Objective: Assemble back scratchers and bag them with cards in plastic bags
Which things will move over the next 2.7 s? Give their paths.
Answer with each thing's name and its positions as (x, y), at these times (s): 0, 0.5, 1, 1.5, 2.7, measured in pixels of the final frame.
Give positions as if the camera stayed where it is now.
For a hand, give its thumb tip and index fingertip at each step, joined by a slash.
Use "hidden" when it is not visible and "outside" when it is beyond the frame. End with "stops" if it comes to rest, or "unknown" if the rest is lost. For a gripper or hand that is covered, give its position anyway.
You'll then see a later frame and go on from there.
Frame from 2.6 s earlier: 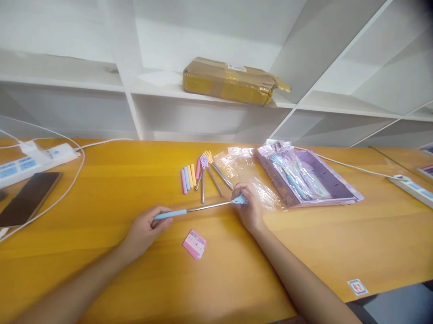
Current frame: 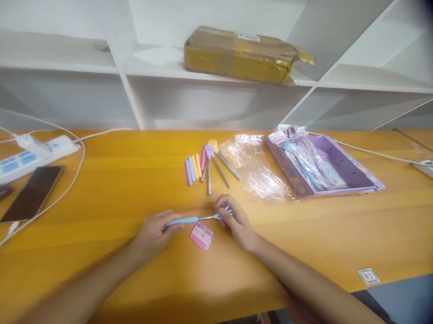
blue telescopic back scratcher: (198, 219) (199, 209) (214, 185) (204, 198) (183, 190)
left hand: (182, 222)/(185, 224) (180, 211)/(182, 211) (192, 194)/(183, 191) (183, 212)/(177, 207) (152, 200)/(177, 187)
right hand: (219, 208)/(218, 210) (227, 191)/(224, 201) (265, 134)/(252, 169) (234, 154)/(238, 181) (206, 193)/(213, 187)

